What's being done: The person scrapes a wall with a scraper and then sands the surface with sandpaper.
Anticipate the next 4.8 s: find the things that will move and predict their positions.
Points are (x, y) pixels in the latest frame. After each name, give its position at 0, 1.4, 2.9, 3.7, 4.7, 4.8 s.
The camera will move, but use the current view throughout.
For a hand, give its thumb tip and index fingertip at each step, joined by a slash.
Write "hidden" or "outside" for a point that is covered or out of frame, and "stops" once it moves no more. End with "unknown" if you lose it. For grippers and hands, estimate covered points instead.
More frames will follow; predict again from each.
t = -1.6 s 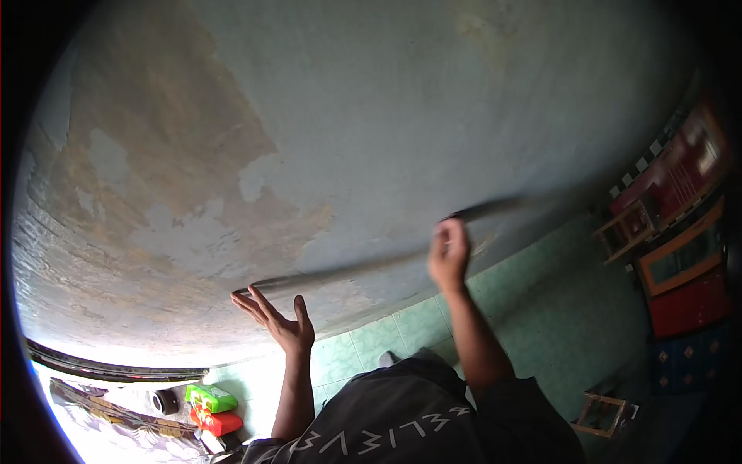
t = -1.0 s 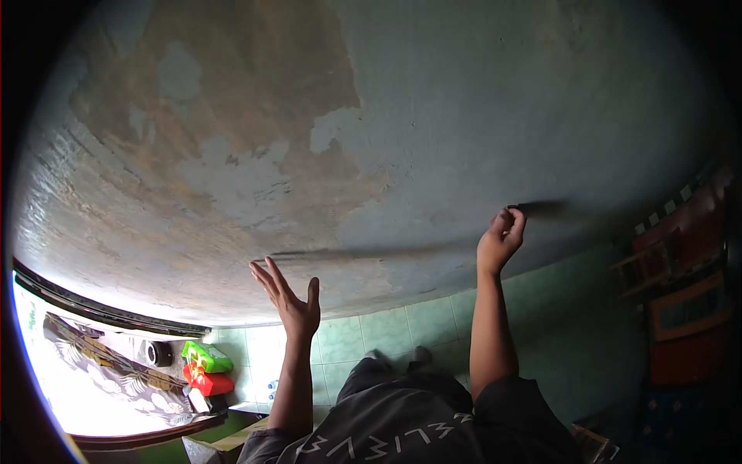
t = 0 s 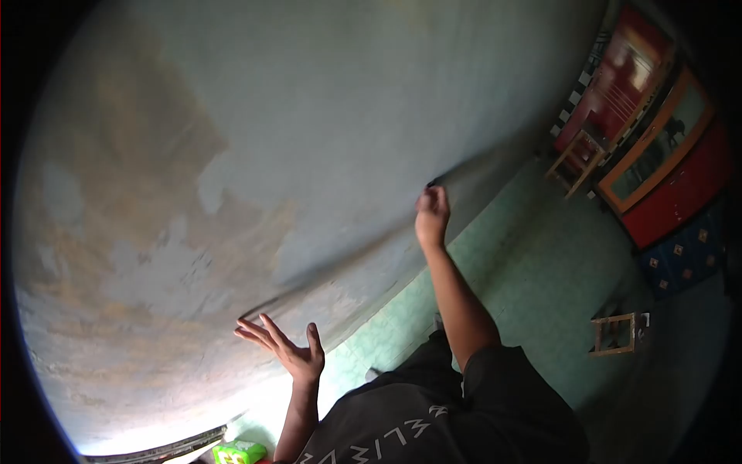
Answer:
small piece of sandpaper: (430, 188) (513, 124) (538, 108) (538, 111) (553, 95) (555, 93)
left hand: (312, 324)/(261, 313) (444, 198)/(404, 190) (519, 151)/(510, 128) (531, 116)/(518, 107) (539, 104)/(530, 97) (538, 107)/(530, 98)
right hand: (424, 194)/(421, 195) (512, 126)/(508, 130) (537, 109)/(534, 112) (540, 111)/(534, 112) (553, 97)/(551, 98) (555, 94)/(553, 95)

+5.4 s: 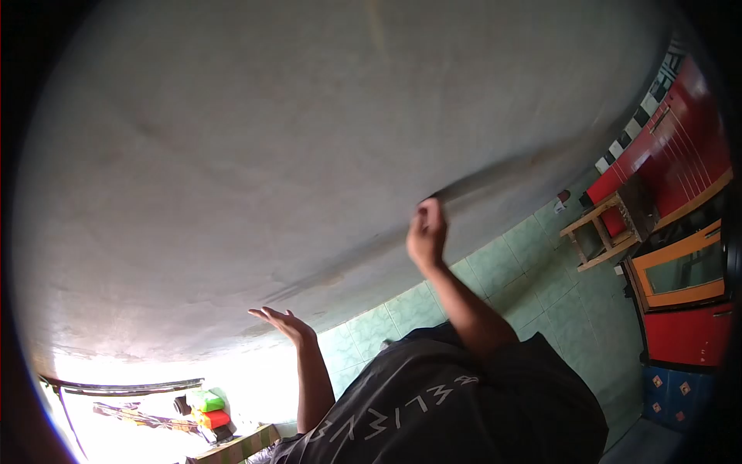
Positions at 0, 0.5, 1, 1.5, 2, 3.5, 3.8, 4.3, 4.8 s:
small piece of sandpaper: (425, 204) (333, 256) (344, 245) (291, 277) (225, 320) (182, 338) (188, 334) (179, 337) (169, 340)
left hand: (262, 310)/(250, 309) (220, 335)/(215, 325) unknown
right hand: (419, 210)/(421, 208) (332, 264)/(333, 261) (338, 250)/(343, 247) (290, 283)/(292, 279) (222, 325)/(225, 321) (182, 342)/(182, 340) (186, 335)/(188, 332) (178, 337)/(180, 336) (170, 341)/(170, 339)

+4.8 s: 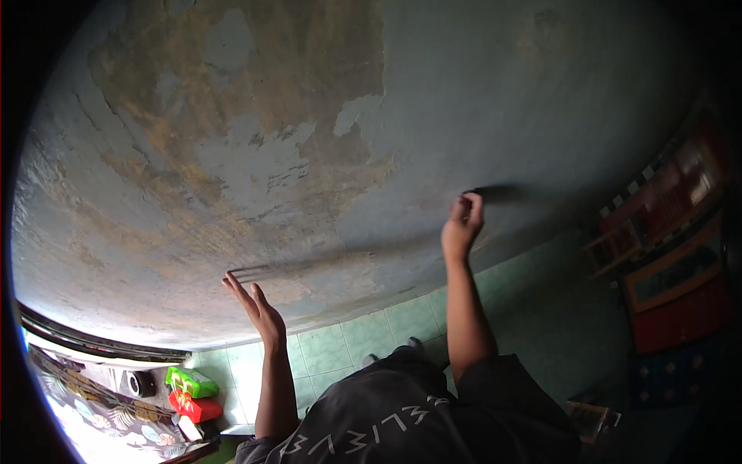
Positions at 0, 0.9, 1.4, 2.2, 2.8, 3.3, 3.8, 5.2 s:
small piece of sandpaper: (468, 196) (528, 186) (576, 179) (567, 186) (601, 173) stops
left hand: (254, 285)/(228, 272) (358, 256)/(312, 238) unknown
right hand: (459, 201)/(458, 199) (527, 188)/(521, 189) (575, 181)/(572, 182) (565, 189)/(564, 189) (600, 175)/(598, 175) stops

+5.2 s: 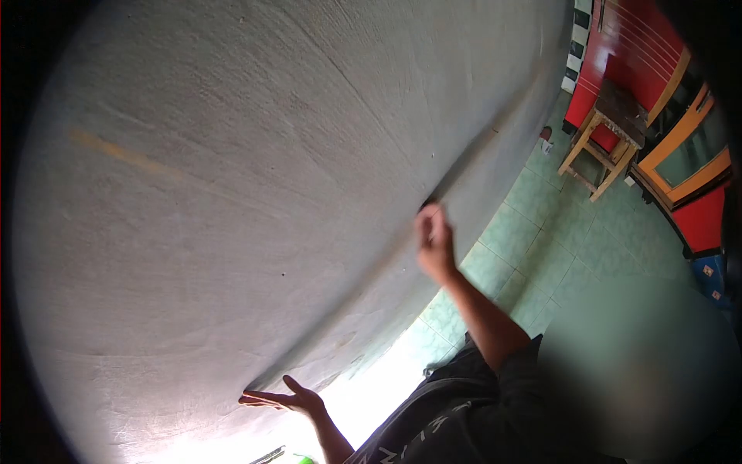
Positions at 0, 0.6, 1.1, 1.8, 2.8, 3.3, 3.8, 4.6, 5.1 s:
small piece of sandpaper: (425, 209) (351, 294) (372, 280) (485, 117) (506, 97) (505, 97) (495, 133) (492, 133) (476, 147)
left hand: (284, 374)/(243, 393) (238, 419)/(214, 427) (254, 419)/(227, 426) (300, 361)/(251, 376) (335, 291)/(285, 316) unknown
right hand: (420, 217)/(422, 214) (348, 305)/(351, 300) (375, 276)/(379, 271) (497, 112)/(494, 112) (506, 96)/(506, 96) (503, 98)/(505, 97) (488, 151)/(496, 135) (487, 150)/(498, 122) (473, 170)/(485, 136)

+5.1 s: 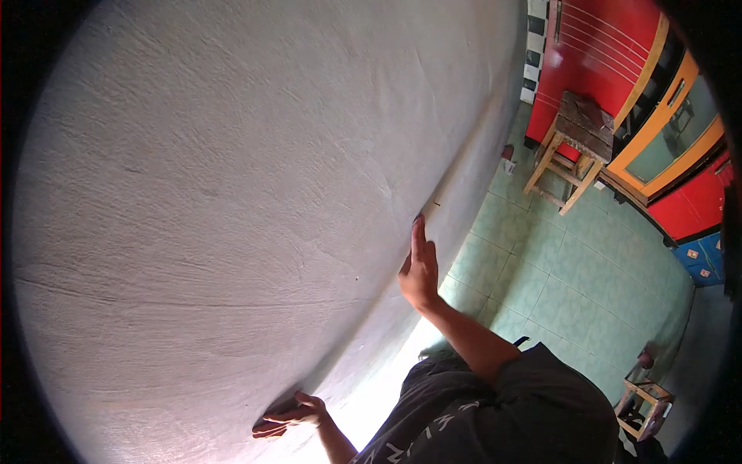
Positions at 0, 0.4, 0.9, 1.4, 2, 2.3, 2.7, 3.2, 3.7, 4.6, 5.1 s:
small piece of sandpaper: (414, 232) (401, 253) (358, 333) (267, 422) outside hidden outside outside (124, 453) (178, 459) hidden
left hand: (298, 391)/(262, 418) (298, 409)/(264, 422) outside outside outside outside outside outside outside (172, 457)/(160, 454) unknown
right hand: (413, 254)/(421, 220) (404, 268)/(404, 243) (358, 341)/(363, 324) (278, 423)/(265, 423) outside unknown

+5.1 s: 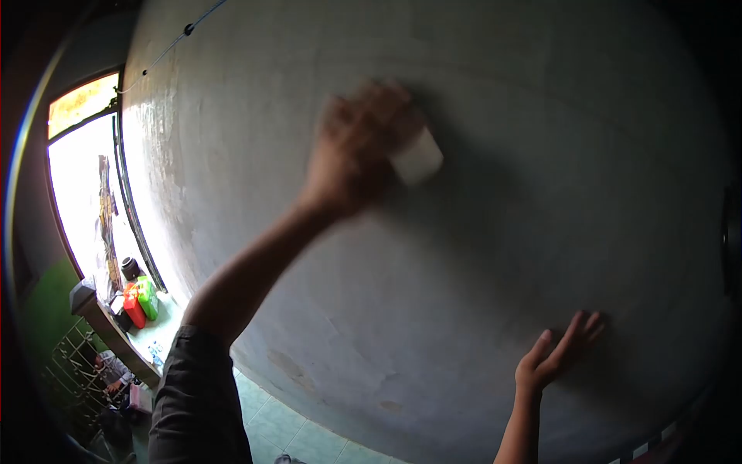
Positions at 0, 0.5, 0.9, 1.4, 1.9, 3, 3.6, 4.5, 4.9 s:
small piece of sandpaper: (410, 153) (301, 172) (245, 187) (234, 200) (226, 210) (224, 184) (242, 278) (198, 206) (183, 198)
left hand: (390, 152)/(413, 120) (247, 101)/(252, 75) (246, 166)/(259, 150) (206, 136)/(202, 116) (226, 214)/(233, 199) (231, 188)/(236, 167) (248, 280)/(251, 263) (201, 210)/(203, 201) (182, 205)/(181, 197)
right hand: (554, 331)/(584, 310) (398, 269)/(437, 241) (359, 255)/(390, 231) (360, 254)/(385, 230) (364, 255)/(386, 231) (356, 267)/(384, 248) (342, 307)/(373, 300) (306, 305)/(343, 309) (202, 252)/(218, 236)

